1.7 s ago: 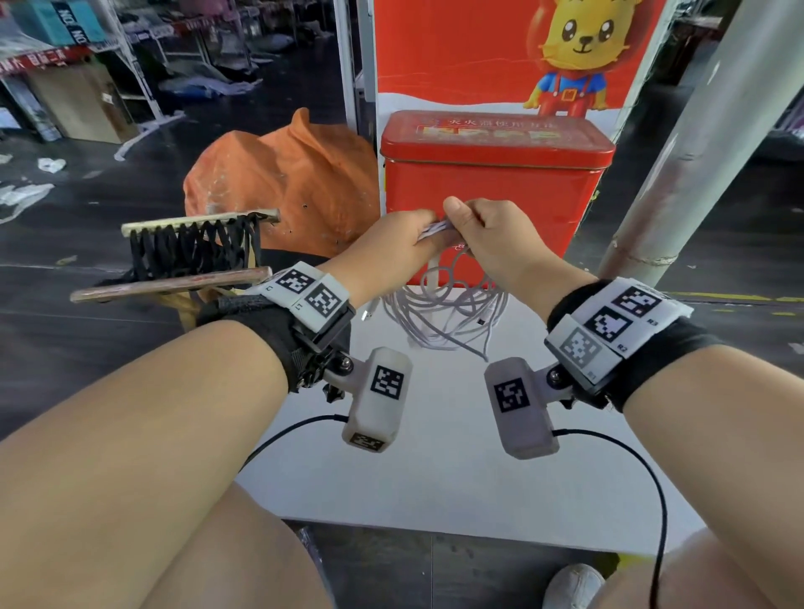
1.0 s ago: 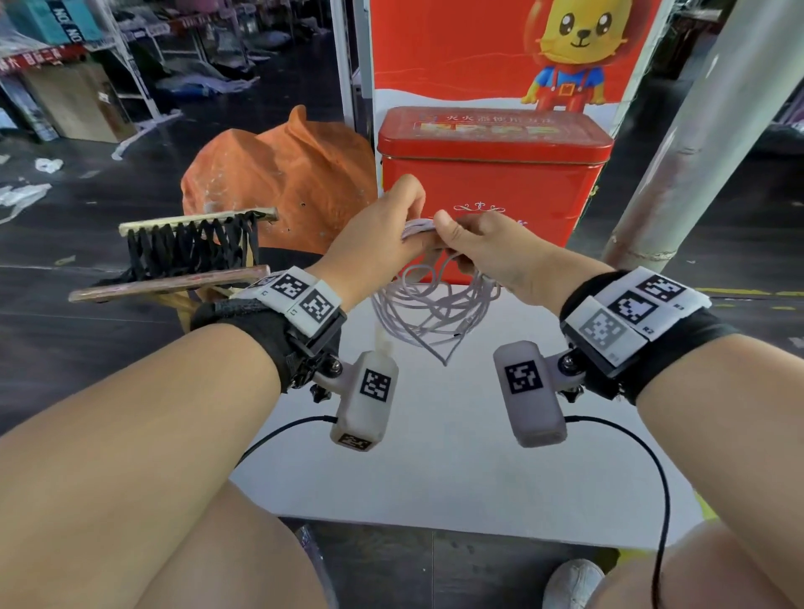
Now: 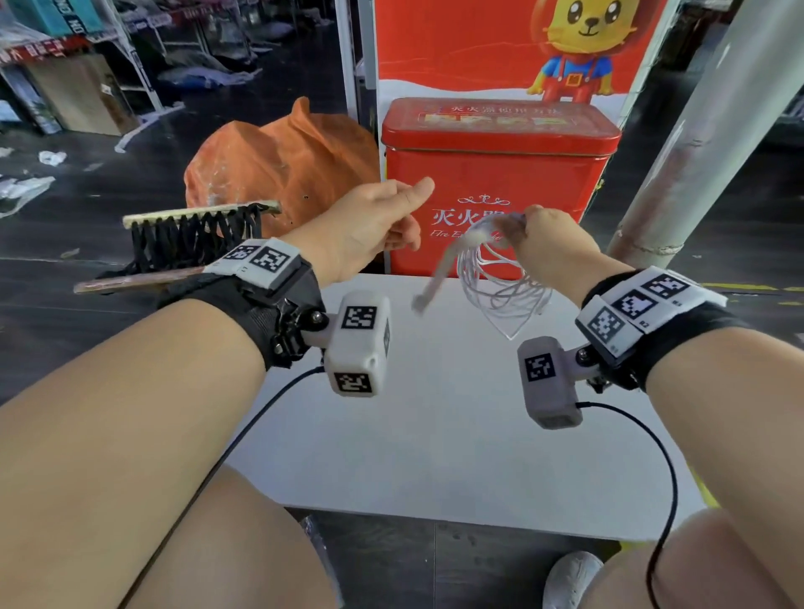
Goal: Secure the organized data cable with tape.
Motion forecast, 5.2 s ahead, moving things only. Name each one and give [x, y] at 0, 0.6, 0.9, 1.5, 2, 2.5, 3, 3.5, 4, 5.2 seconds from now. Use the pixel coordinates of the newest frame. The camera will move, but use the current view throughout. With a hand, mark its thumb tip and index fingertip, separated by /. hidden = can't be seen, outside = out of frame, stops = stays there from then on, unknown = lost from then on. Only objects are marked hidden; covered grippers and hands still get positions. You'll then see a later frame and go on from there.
coiled white data cable: [502, 276] [459, 279] [471, 295] [465, 308] [449, 292] [454, 255] [469, 264] [462, 299] [455, 296] [457, 246]
grey tape strip: [442, 269] [416, 324] [413, 251] [453, 254] [455, 247] [448, 245] [440, 243] [432, 241] [455, 239] [479, 185]
left hand: [432, 187]/[426, 210] [461, 229]/[455, 253] [426, 191]/[426, 212] [452, 207]/[447, 223] [463, 224]/[455, 234] [452, 218]/[437, 215] [452, 206]/[441, 239] [415, 168]/[408, 199] [450, 203]/[432, 217] [473, 244]/[461, 217]
right hand: [499, 222]/[519, 240] [464, 216]/[466, 234] [462, 246]/[463, 264] [453, 237]/[461, 266] [444, 192]/[455, 215] [464, 181]/[487, 212] [464, 205]/[465, 221] [425, 232]/[441, 262] [457, 212]/[463, 240] [458, 183]/[479, 214]

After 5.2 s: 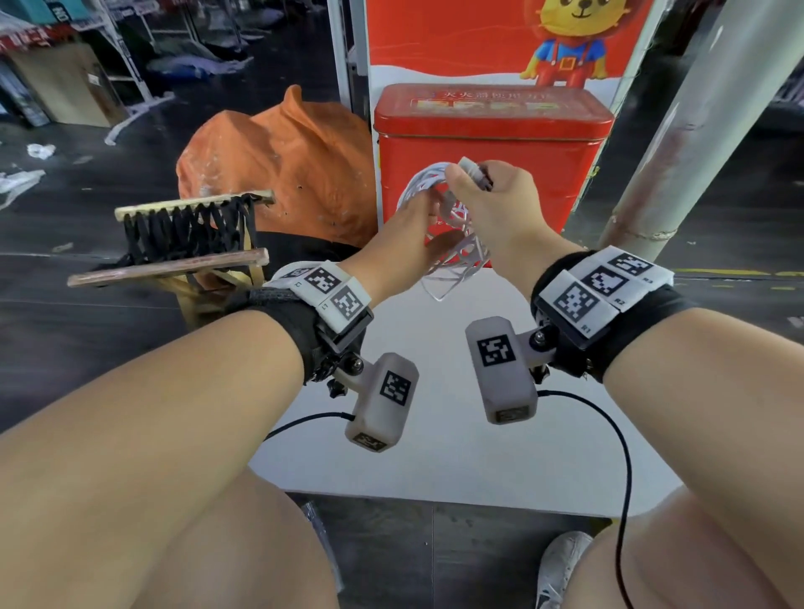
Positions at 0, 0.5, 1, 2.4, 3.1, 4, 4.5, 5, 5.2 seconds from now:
coiled white data cable: [450, 232] [468, 253] [466, 286] [429, 266] [436, 267] [451, 309] [452, 223] [474, 218] [467, 225]
grey tape strip: [471, 171] [454, 201] [435, 225] [446, 189] [448, 221] [431, 190] [422, 173] [432, 196] [430, 199]
left hand: [466, 230]/[454, 203] [439, 193]/[428, 234] [419, 180]/[415, 204] [444, 182]/[419, 212] [451, 185]/[431, 201] [461, 232]/[449, 247] [414, 147]/[409, 164] [421, 179]/[436, 204] [418, 182]/[441, 205]
right hand: [450, 169]/[471, 199] [465, 188]/[465, 203] [450, 213]/[444, 231] [459, 185]/[445, 156] [443, 197]/[434, 228] [415, 257]/[439, 209] [448, 229]/[455, 206] [487, 160]/[475, 181] [458, 187]/[471, 199]

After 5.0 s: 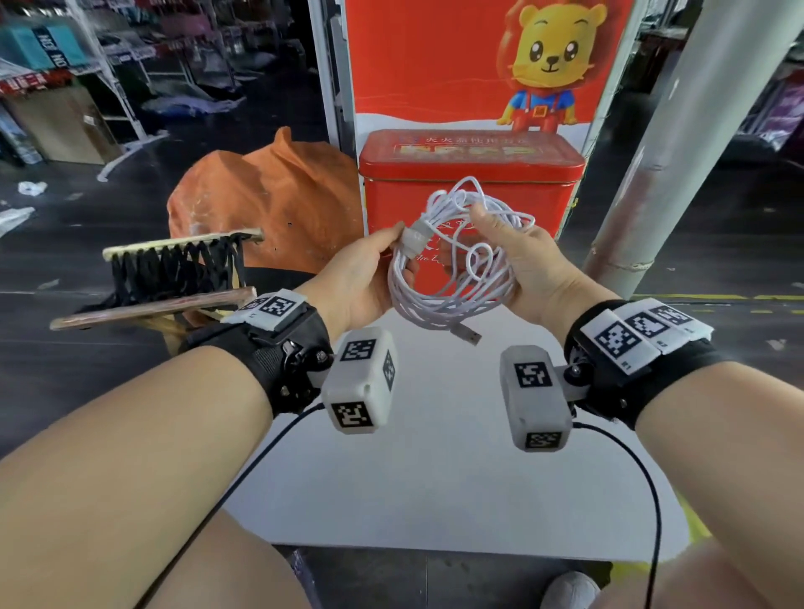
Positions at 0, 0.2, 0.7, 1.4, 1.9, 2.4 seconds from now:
coiled white data cable: [455, 261] [449, 267] [402, 290] [445, 261] [431, 271] [430, 349]
grey tape strip: [415, 239] [413, 243] [398, 237] [429, 216] [394, 240] hidden
left hand: [403, 224]/[420, 245] [400, 226]/[424, 248] [396, 207]/[386, 244] [418, 188]/[424, 222] [388, 207]/[397, 237] [417, 315]/[398, 326]
right hand: [464, 210]/[454, 228] [438, 233]/[451, 243] [446, 272]/[443, 233] [443, 255]/[492, 191] [453, 257]/[452, 253] [452, 331]/[464, 328]

